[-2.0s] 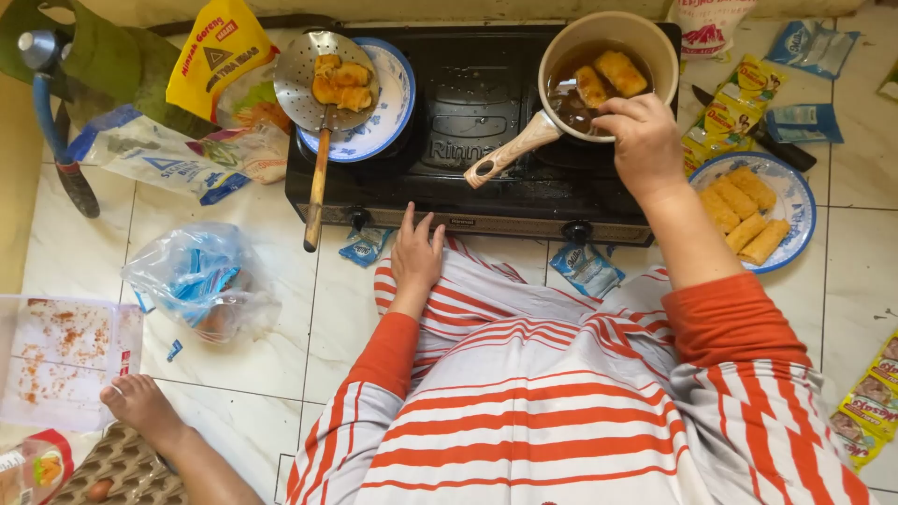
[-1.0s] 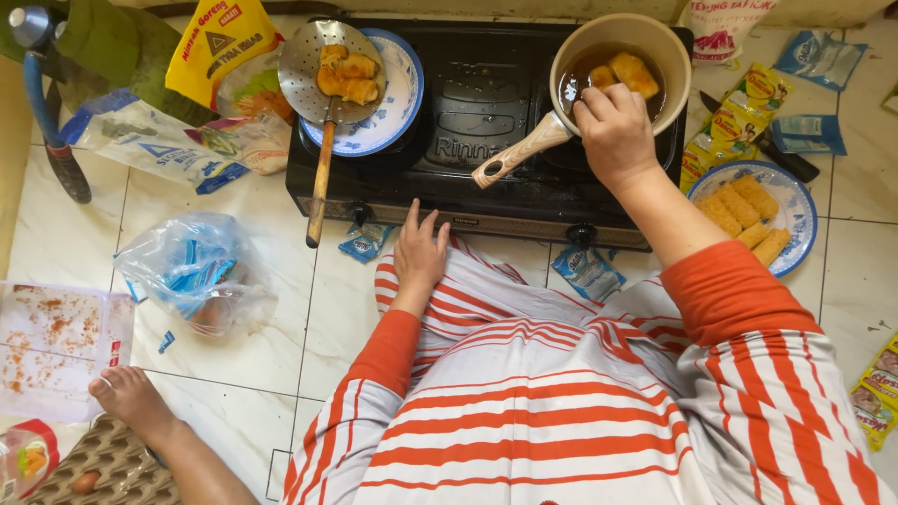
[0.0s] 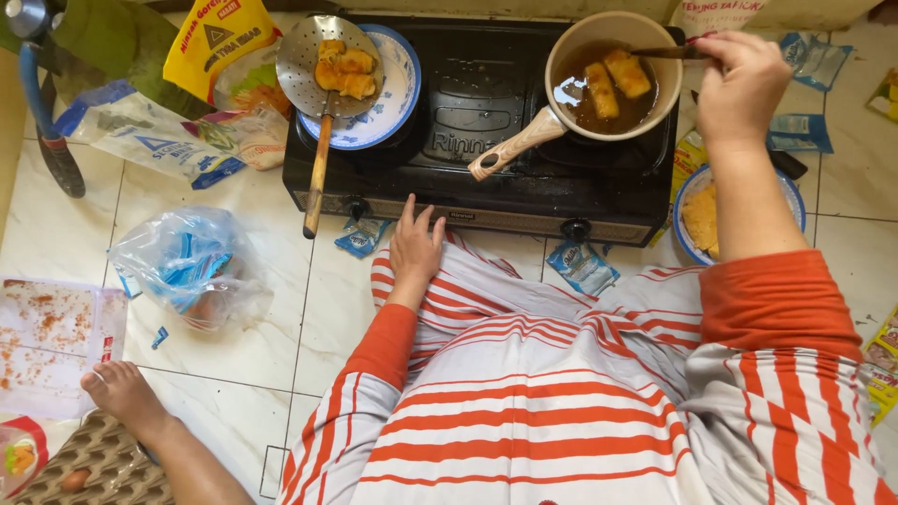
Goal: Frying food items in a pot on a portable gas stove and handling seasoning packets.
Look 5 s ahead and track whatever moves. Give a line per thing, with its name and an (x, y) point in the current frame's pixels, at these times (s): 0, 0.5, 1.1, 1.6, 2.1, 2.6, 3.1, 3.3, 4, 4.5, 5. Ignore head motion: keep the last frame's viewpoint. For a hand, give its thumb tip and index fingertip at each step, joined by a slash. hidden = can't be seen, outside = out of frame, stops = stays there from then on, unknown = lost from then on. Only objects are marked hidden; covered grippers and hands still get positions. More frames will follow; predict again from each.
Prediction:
small metal spatula with dark wooden handle: (671, 52) (688, 78) (637, 143) (616, 167) (611, 129) (574, 62) (585, 38) (583, 34) (596, 57) (592, 65) (608, 79)
left hand: (442, 221)/(429, 209) (440, 220)/(429, 210) (437, 233)/(429, 216) (569, 207)/(582, 201) (629, 162)/(645, 168) (585, 107)/(603, 113) (591, 94)/(606, 100) (591, 95)/(606, 102) (603, 112)/(617, 119) (599, 118)/(613, 125) (612, 131)/(627, 137)
right hand: (715, 50)/(698, 43) (733, 96)/(740, 75) (667, 177)/(676, 166) (641, 200)/(627, 204) (645, 239)/(641, 226) (767, 183)/(774, 164) (758, 10)/outside (769, 69)/(771, 59) unknown

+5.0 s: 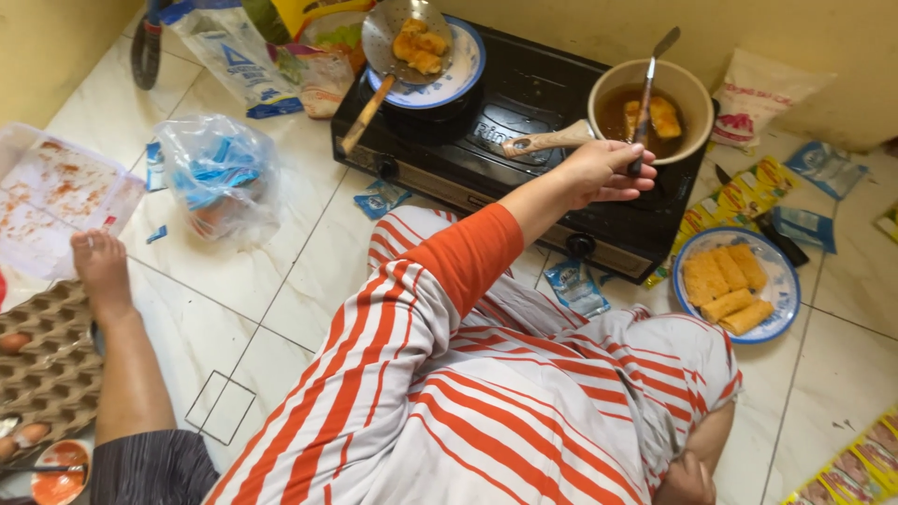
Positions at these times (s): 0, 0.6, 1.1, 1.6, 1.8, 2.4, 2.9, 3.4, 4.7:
small metal spatula with dark wooden handle: (645, 101) (654, 94) (639, 99) (621, 101) (619, 102) (659, 118) (652, 149) (658, 143) (689, 97)
left hand: (638, 146)/(649, 158) (647, 142)/(659, 154) (632, 146)/(645, 159) (622, 154)/(634, 160) (626, 152)/(634, 154) (568, 175)/(578, 164) (414, 200)/(399, 206) (454, 210)/(440, 206) (440, 177)/(432, 174)
right hand: (681, 462)/(673, 476) (698, 442)/(700, 427) (741, 410)/(740, 411) (663, 205)/(662, 192) (645, 170)/(640, 170) (664, 185)/(667, 176) (678, 197)/(677, 185) (682, 191)/(678, 181) (730, 138)/(725, 131)

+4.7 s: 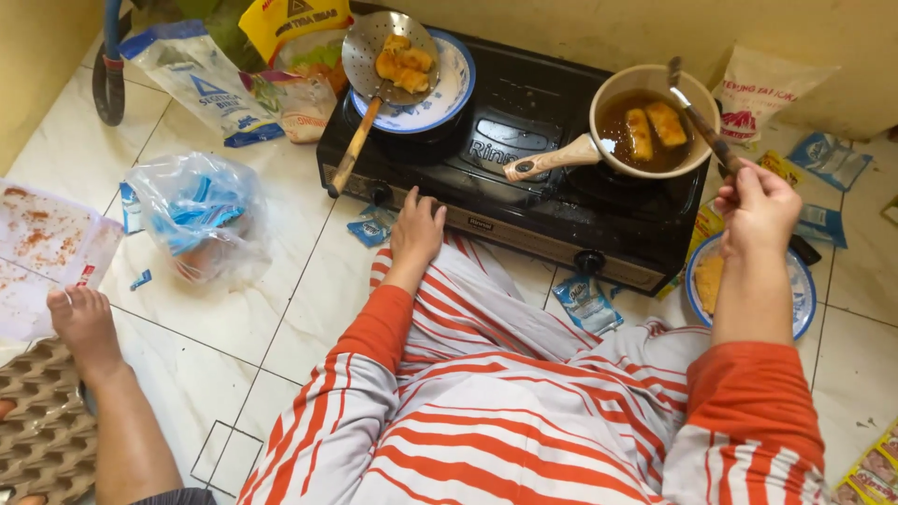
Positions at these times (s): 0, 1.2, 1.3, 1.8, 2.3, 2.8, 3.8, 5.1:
small metal spatula with dark wooden handle: (702, 123) (695, 146) (692, 144) (678, 161) (670, 157) (682, 164) (664, 180) (658, 184)
narrow golden breaded roll: (638, 135) (638, 135) (638, 135) (638, 135) (624, 139) stops
right hand: (747, 166)/(741, 158) (715, 171)/(720, 153) (710, 167)/(715, 151) (685, 169)/(691, 153) (676, 171)/(685, 153) (720, 212)/(725, 200) (690, 222)/(688, 212) (690, 229)/(689, 217)

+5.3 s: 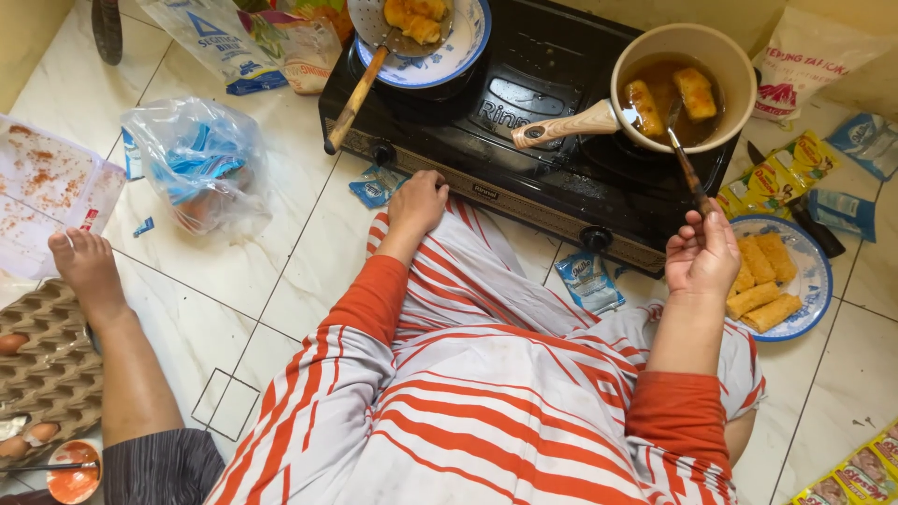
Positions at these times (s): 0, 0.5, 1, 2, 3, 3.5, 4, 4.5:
small metal spatula with dark wooden handle: (685, 163) (757, 120) (752, 107) (750, 119) (723, 175) (720, 175) (762, 197) (768, 199)
left hand: (443, 186)/(437, 183) (446, 185)/(439, 186) (450, 184)/(443, 185) (452, 185)/(444, 186) (454, 191)/(449, 188) (456, 169)/(441, 130) (451, 172)/(437, 137) (456, 174)/(443, 138)
right hand: (716, 214)/(715, 200) (749, 174)/(765, 144) (746, 152)/(763, 122) (746, 158)/(765, 133) (708, 224)/(732, 201) (739, 231)/(744, 215) (768, 251)/(770, 237) (778, 255)/(784, 243)

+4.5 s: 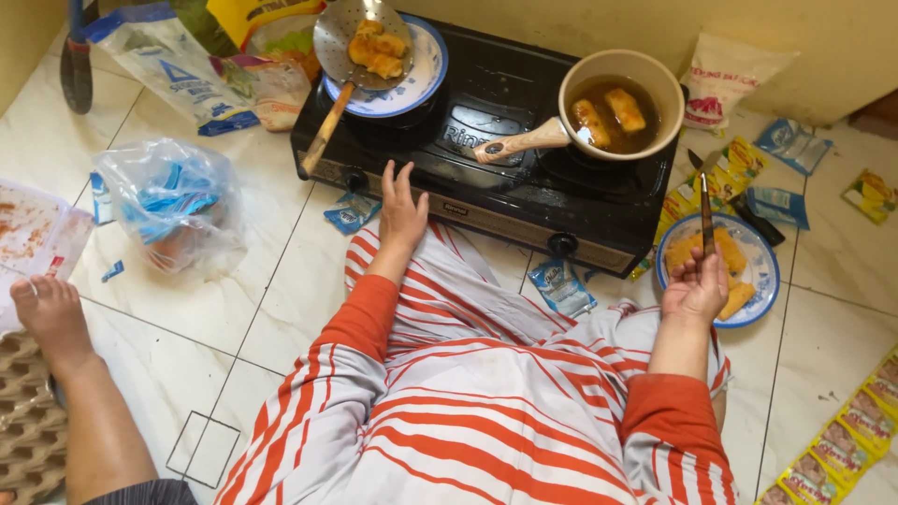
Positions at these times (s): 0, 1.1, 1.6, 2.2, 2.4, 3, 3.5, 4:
small metal spatula with dark wooden handle: (704, 205) (703, 203) (701, 204) (700, 205) (699, 203) (696, 210) (688, 215) (686, 219)
left hand: (424, 196)/(410, 164) (427, 195)/(417, 163) (427, 196)/(416, 164) (426, 196)/(416, 165) (426, 196)/(416, 166) (427, 203)/(421, 175) (420, 215)/(415, 188) (418, 218)/(412, 191)

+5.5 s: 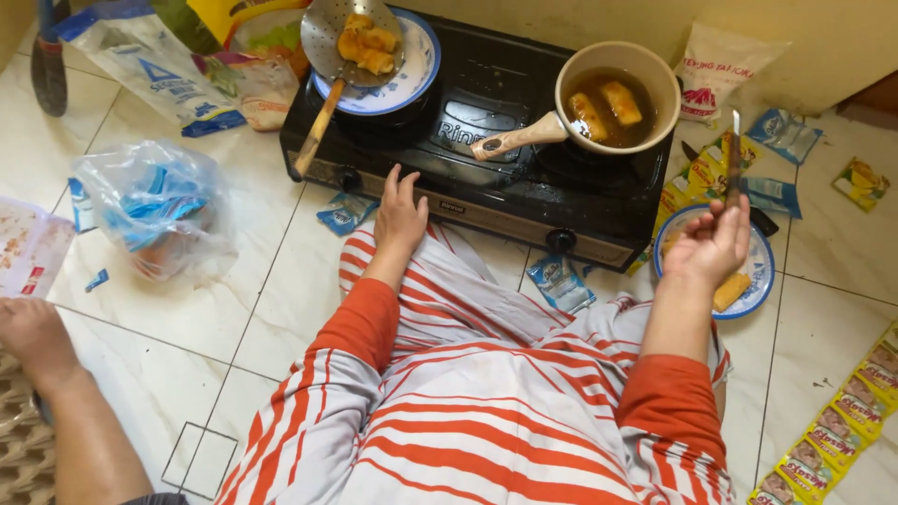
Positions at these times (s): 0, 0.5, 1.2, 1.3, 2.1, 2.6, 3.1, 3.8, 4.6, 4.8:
small metal spatula with dark wooden handle: (734, 160) (653, 132) (678, 134) (676, 144) (676, 139) (675, 153) (684, 161) (726, 181) (737, 232) (733, 233)
left hand: (422, 202)/(415, 176) (420, 197)/(414, 174) (421, 195)/(416, 173) (420, 194)/(416, 173) (419, 193)/(414, 172) (419, 193)/(415, 173) (417, 195)/(414, 176) (417, 196)/(413, 176) (313, 66)/(307, 57) (334, 104)/(302, 124)
right hand: (739, 210)/(746, 197) (664, 187)/(684, 170) (677, 188)/(697, 169) (676, 190)/(695, 171) (676, 189)/(692, 171) (683, 196)/(698, 178) (695, 201)/(708, 185) (738, 232)/(738, 218) (751, 266)/(747, 257) (748, 268)/(744, 259)

